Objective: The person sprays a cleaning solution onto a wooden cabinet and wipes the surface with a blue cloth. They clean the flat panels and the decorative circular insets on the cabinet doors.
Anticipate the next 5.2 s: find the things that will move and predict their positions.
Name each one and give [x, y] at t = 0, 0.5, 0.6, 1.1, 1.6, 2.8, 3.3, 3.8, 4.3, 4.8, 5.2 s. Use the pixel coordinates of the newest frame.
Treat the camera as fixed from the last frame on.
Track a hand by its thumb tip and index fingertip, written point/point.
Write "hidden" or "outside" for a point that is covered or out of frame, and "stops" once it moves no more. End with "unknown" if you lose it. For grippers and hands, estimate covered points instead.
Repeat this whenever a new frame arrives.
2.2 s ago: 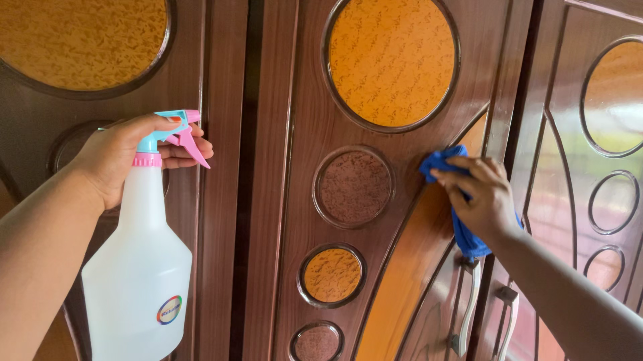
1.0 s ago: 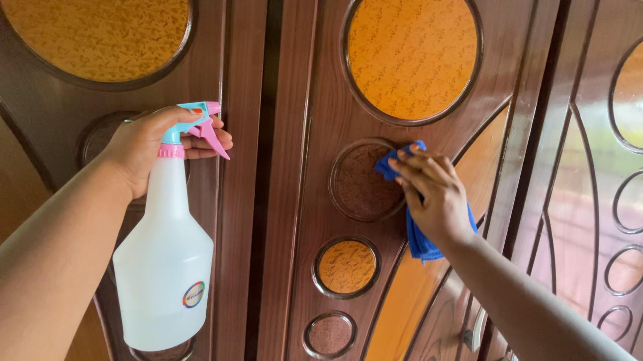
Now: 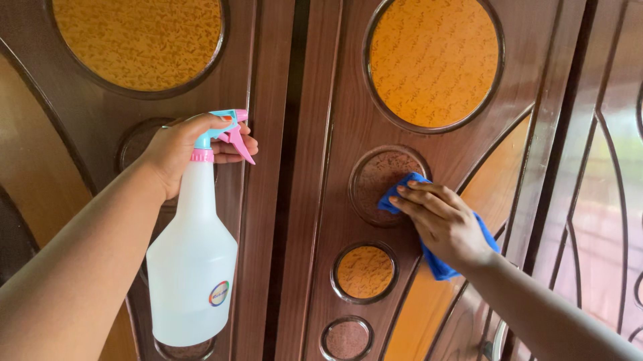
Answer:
white spray bottle with pink and blue trigger: [194, 238] [193, 235] [191, 236] [185, 240] [190, 239] [185, 238] [182, 239] [185, 239] [188, 244] [173, 293] [187, 316]
blue cloth: [434, 225] [424, 189] [409, 196] [425, 247] [408, 185] [353, 161] [327, 184] [366, 219] [341, 195] [324, 261] [347, 275]
left hand: [224, 119]/[244, 123] [223, 115]/[246, 123] [223, 115]/[245, 123] [219, 117]/[242, 121] [222, 117]/[246, 126] [220, 119]/[243, 129] [221, 118]/[244, 128] [223, 118]/[246, 130] [227, 126]/[249, 135] [227, 170]/[251, 171] [236, 194]/[257, 195]
right hand: [414, 210]/[397, 196] [406, 163]/[392, 145] [390, 169]/[374, 153] [406, 232]/[384, 215] [393, 149]/[384, 132] [341, 123]/[325, 102] [310, 157]/[287, 131] [344, 206]/[316, 190] [329, 165]/[308, 139] [302, 244]/[279, 223] [332, 257]/[306, 234]

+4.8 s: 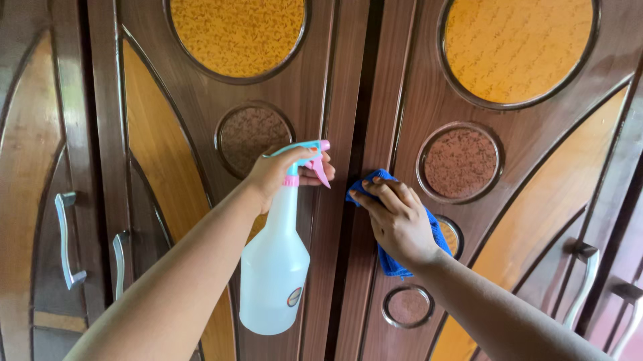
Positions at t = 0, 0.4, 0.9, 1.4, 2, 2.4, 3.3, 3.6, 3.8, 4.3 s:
white spray bottle with pink and blue trigger: [277, 246] [288, 263] [290, 265] [296, 263] [299, 261] [300, 259] [296, 261] stops
blue cloth: [394, 223] [414, 234] [400, 191] [416, 248] [437, 244] [454, 245] [512, 226] [543, 173] [514, 201] [512, 251]
left hand: [312, 149]/[327, 149] [318, 168]/[331, 169] [319, 172]/[335, 166] [325, 170]/[339, 171] [328, 167]/[341, 169] [326, 166]/[340, 167] [320, 170]/[336, 171] [320, 172]/[337, 174] [320, 171]/[336, 168] [317, 170]/[332, 170]
right hand: [373, 209]/[355, 192] [400, 220]/[377, 201] [391, 168]/[375, 144] [407, 229]/[389, 206] [438, 220]/[423, 199] [458, 215]/[447, 196] [515, 189]/[509, 175] [547, 124]/[548, 107] [517, 160]/[512, 146] [522, 216]/[515, 203]

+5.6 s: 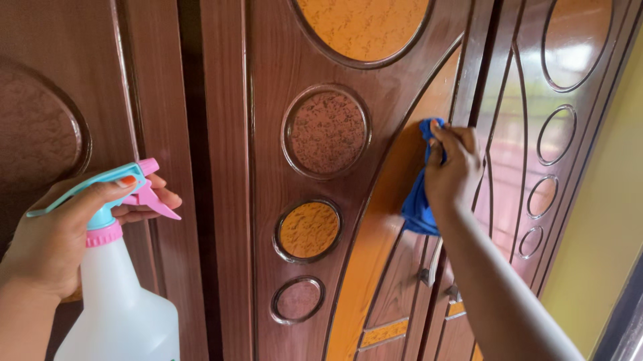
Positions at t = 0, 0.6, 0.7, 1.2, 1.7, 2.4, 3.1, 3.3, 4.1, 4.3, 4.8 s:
white spray bottle with pink and blue trigger: [116, 296] [118, 296] [118, 296] [106, 299] [102, 297] [143, 295] [143, 300] [139, 301] [134, 310] stops
blue cloth: [424, 180] [443, 194] [449, 189] [461, 178] [463, 225] [470, 260] [484, 302] [501, 259] [473, 338] [467, 304] [446, 222]
left hand: [124, 179]/[153, 169] [123, 186]/[154, 190] [125, 186]/[158, 190] [114, 188]/[138, 195] [114, 173]/[140, 184] [153, 174]/[180, 177] [149, 173]/[179, 173] [148, 176]/[174, 170] [148, 172]/[174, 163] [151, 169]/[178, 161] [159, 162]/[188, 157]
right hand: [437, 141]/[434, 126] [441, 175]/[425, 164] [447, 164]/[435, 155] [458, 156]/[453, 136] [460, 204]/[450, 185] [462, 228]/[460, 212] [462, 262]/[457, 245] [489, 221]/[491, 199] [452, 297]/[441, 276] [453, 264]/[447, 243] [455, 182]/[457, 167]

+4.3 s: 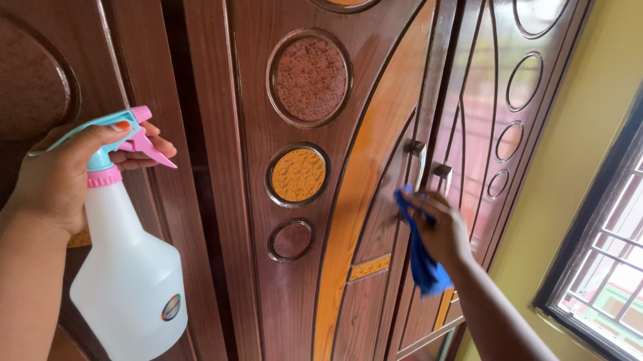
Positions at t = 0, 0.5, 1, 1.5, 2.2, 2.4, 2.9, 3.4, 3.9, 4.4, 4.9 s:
white spray bottle with pink and blue trigger: [123, 248] [124, 246] [120, 249] [113, 251] [97, 256] [107, 309] [115, 348] [58, 334] [44, 334] [40, 343] [29, 346]
blue cloth: [422, 244] [407, 175] [403, 190] [401, 223] [414, 269] [432, 282] [428, 273] [419, 259] [291, 273] [270, 194] [250, 236]
left hand: [121, 124]/[147, 119] [127, 118]/[156, 115] [127, 125]/[155, 120] [116, 122]/[145, 117] [107, 123]/[143, 117] [138, 181]/[177, 173] [124, 207]/[175, 225] [33, 189]/[106, 196] [37, 191]/[95, 194] [26, 196]/[91, 193] [23, 197]/[87, 203]
right hand: [411, 211]/[407, 193] [415, 137]/[418, 123] [412, 153]/[414, 139] [411, 186]/[416, 172] [399, 227]/[402, 210] [409, 240]/[413, 219] [412, 234]/[416, 212] [408, 219]/[413, 199] [272, 264]/[250, 248] [264, 172]/[233, 145] [246, 229]/[207, 202]

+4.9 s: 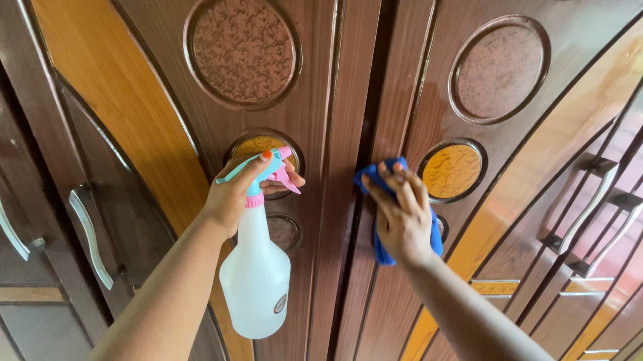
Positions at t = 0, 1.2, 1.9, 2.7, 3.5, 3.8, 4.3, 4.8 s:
blue cloth: [394, 211] [431, 213] [466, 191] [520, 189] [529, 219] [534, 225] [543, 186] [535, 228]
left hand: [265, 153]/[288, 162] [261, 151]/[283, 160] [261, 152]/[281, 160] [249, 157]/[271, 163] [245, 156]/[266, 164] [246, 157]/[267, 167] [249, 152]/[268, 163] [250, 151]/[270, 155]
right hand: [388, 204]/[365, 176] [434, 202]/[418, 172] [476, 168]/[468, 144] [538, 172]/[536, 143] [527, 202]/[508, 179] [551, 202]/[555, 175] [567, 151]/[571, 128] [548, 207]/[550, 182]

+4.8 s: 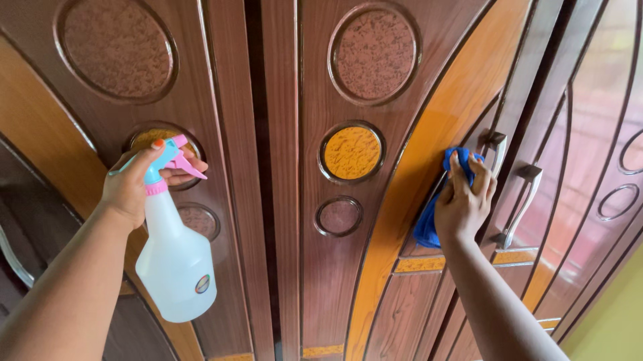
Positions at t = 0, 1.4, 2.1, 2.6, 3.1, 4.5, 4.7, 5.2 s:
blue cloth: [443, 201] [423, 243] [446, 223] [424, 241] [396, 255] [353, 235] [349, 254] [337, 231]
left hand: [155, 143]/[184, 146] [155, 143]/[181, 149] [157, 145]/[182, 149] [155, 144]/[181, 151] [143, 138]/[170, 144] [147, 140]/[176, 148] [146, 140]/[175, 149] [147, 141]/[177, 153]
right hand: [455, 181]/[453, 157] [433, 223]/[428, 204] [459, 200]/[457, 181] [440, 215]/[438, 198] [395, 239]/[384, 223] [350, 216]/[339, 199] [343, 237]/[330, 220] [338, 208]/[326, 190]

